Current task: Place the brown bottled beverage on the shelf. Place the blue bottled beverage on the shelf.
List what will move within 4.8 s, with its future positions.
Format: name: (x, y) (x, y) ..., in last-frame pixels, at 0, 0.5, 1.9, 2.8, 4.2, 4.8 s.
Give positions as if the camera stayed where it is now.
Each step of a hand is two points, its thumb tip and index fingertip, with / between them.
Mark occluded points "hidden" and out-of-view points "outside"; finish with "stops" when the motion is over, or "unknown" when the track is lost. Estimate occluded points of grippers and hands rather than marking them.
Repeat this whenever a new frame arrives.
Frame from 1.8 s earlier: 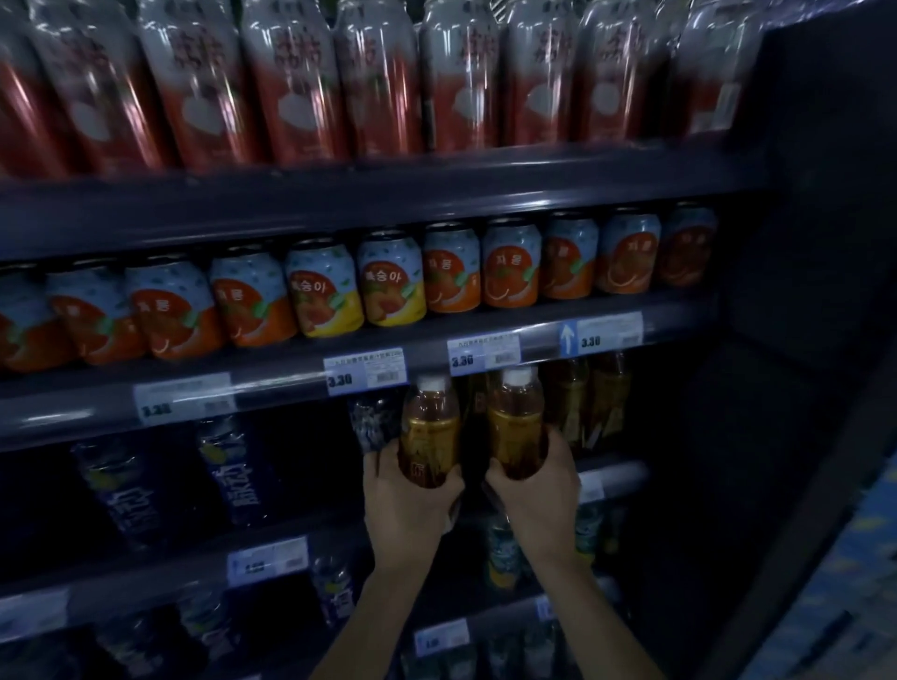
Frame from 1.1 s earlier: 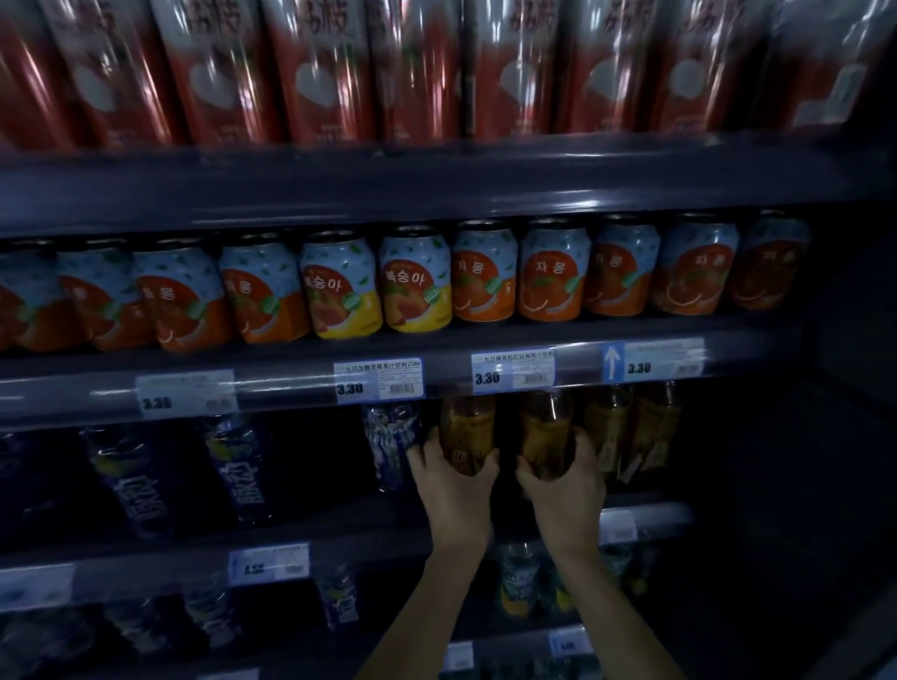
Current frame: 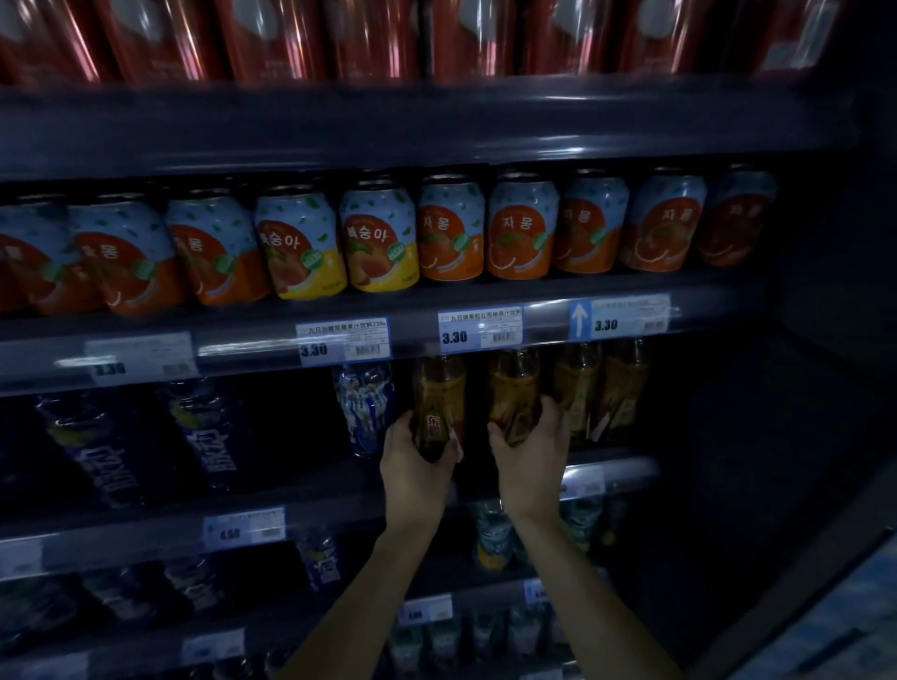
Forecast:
brown tea bottle with white cap: (439, 402) (455, 400) (464, 405) stops
blue drink bottle with yellow fruit label: (95, 449) (95, 449) (95, 449) (109, 444) (123, 445) (95, 448)
blue drink bottle with yellow fruit label: (206, 435) (206, 435) (206, 435) (212, 426) (170, 438) (168, 439)
left hand: (455, 441)/(418, 410) (476, 437)/(430, 409) (281, 503)/(242, 481) (110, 485)/(60, 448) (121, 481)/(104, 450) (193, 496)/(175, 473)
right hand: (492, 420)/(543, 393) (495, 419)/(534, 394) (390, 442)/(408, 425) (186, 455)/(254, 425) (155, 470)/(202, 445) (285, 438)/(319, 411)

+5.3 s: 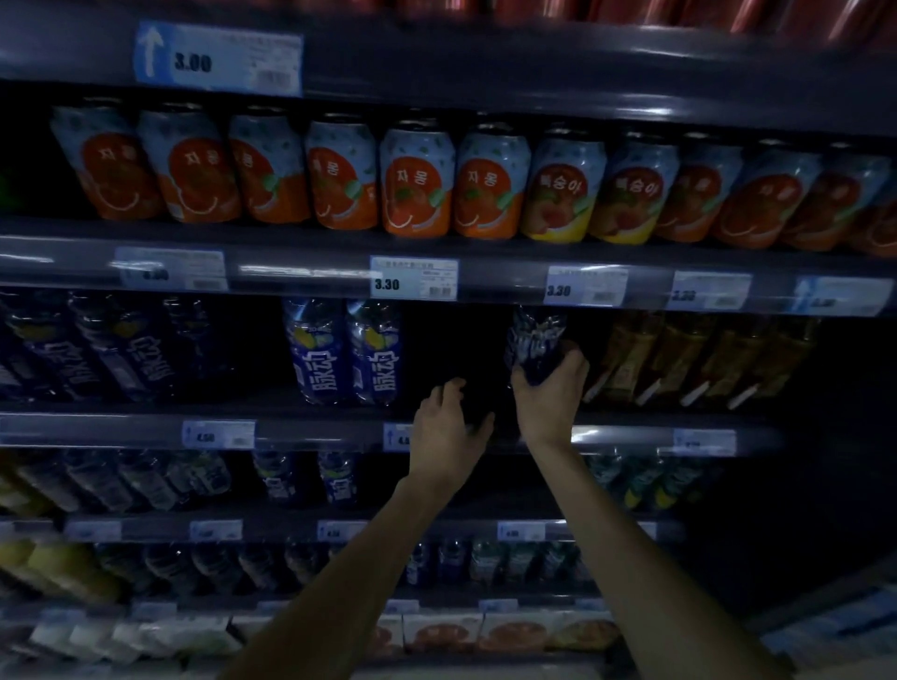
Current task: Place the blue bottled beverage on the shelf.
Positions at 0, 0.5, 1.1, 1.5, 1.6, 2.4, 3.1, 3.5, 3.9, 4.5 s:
blue drink bottle with lime label: (535, 345) (537, 343) (509, 349) (502, 350) (501, 350) (424, 403) (342, 524) (362, 512) (384, 477) (386, 465)
left hand: (490, 411)/(460, 379) (477, 418)/(457, 392) (450, 425)/(431, 397) (424, 429)/(407, 399) (416, 432)/(398, 401) (339, 466)/(313, 435) (267, 527)/(246, 496) (285, 515)/(266, 488) (304, 542)/(292, 513) (319, 535)/(306, 511)
right hand: (516, 364)/(561, 341) (513, 360)/(560, 340) (482, 370)/(534, 349) (473, 376)/(528, 352) (471, 380)/(524, 357) (397, 446)/(449, 403) (319, 567)/(365, 524) (345, 542)/(382, 511) (372, 500)/(403, 479) (371, 483)/(402, 467)

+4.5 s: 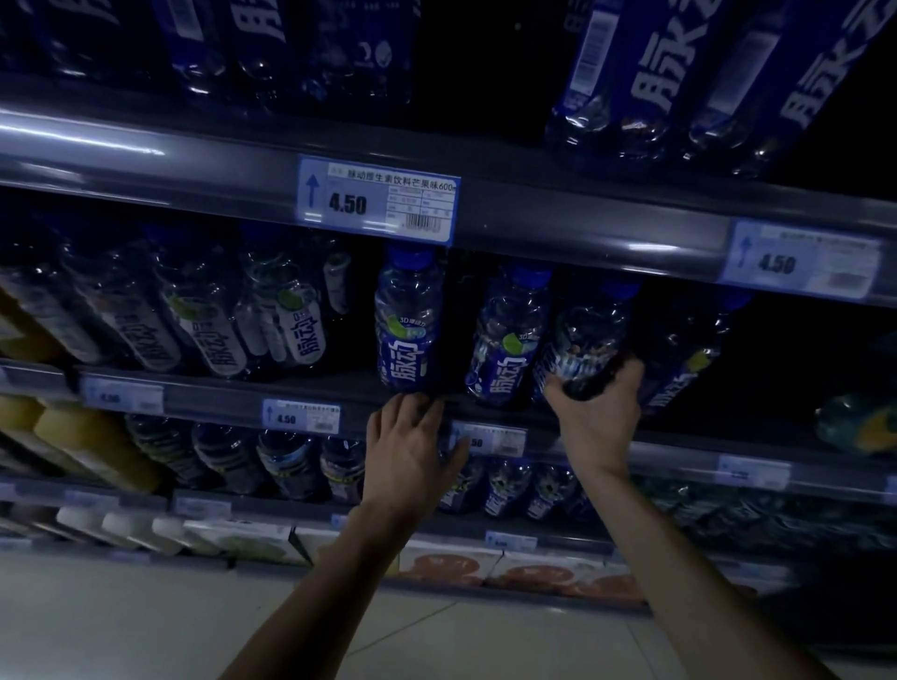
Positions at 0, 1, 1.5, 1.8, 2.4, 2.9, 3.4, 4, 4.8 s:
blue drink bottle with lime label: (408, 318) (408, 318) (408, 318) (408, 318) (408, 318) (408, 315) (428, 320) (440, 323) (455, 333)
left hand: (461, 442)/(435, 405) (470, 440)/(441, 403) (469, 439)/(442, 399) (467, 439)/(443, 398) (433, 399)/(412, 373) (426, 357)/(377, 322) (442, 364)/(403, 331) (458, 373)/(410, 332) (619, 467)/(590, 417)
right hand: (547, 374)/(598, 356) (558, 385)/(593, 350) (553, 380)/(583, 364) (544, 373)/(589, 367) (562, 381)/(615, 362) (496, 377)/(541, 357) (485, 370)/(542, 357) (501, 380)/(541, 362) (656, 374)/(712, 362)

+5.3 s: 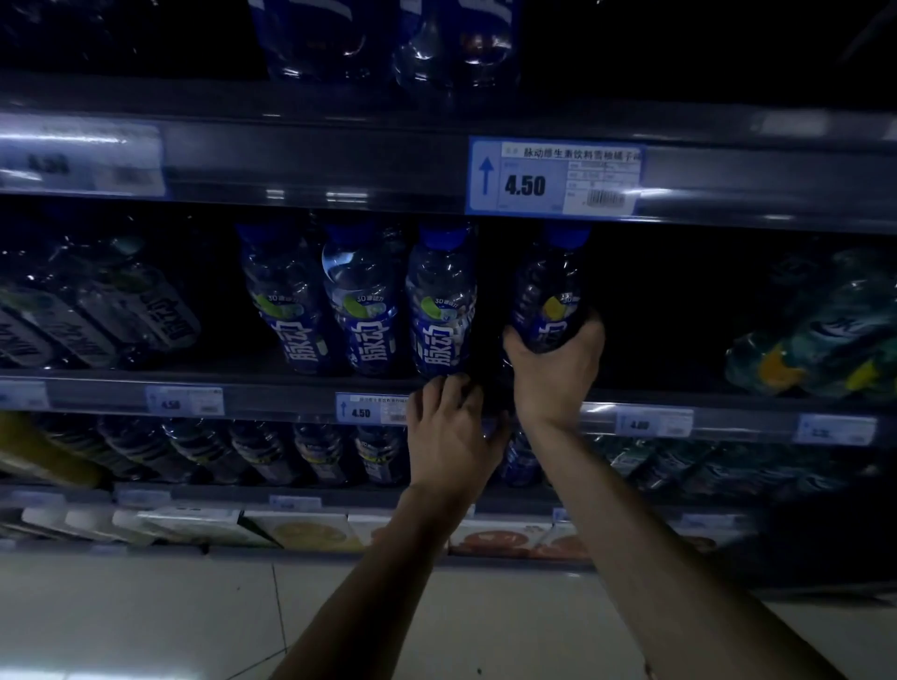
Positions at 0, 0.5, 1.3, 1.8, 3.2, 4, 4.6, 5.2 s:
blue drink bottle with yellow fruit label: (551, 294) (550, 299) (556, 310) outside outside outside outside outside
left hand: (500, 419)/(473, 397) (502, 421)/(476, 386) (450, 404)/(415, 342) (505, 199)/(463, 106) (547, 175)/(497, 115) (524, 198)/(492, 115) stops
right hand: (508, 325)/(574, 304) (504, 328)/(559, 317) (496, 376)/(578, 330) (651, 47)/(755, 67) outside outside outside outside

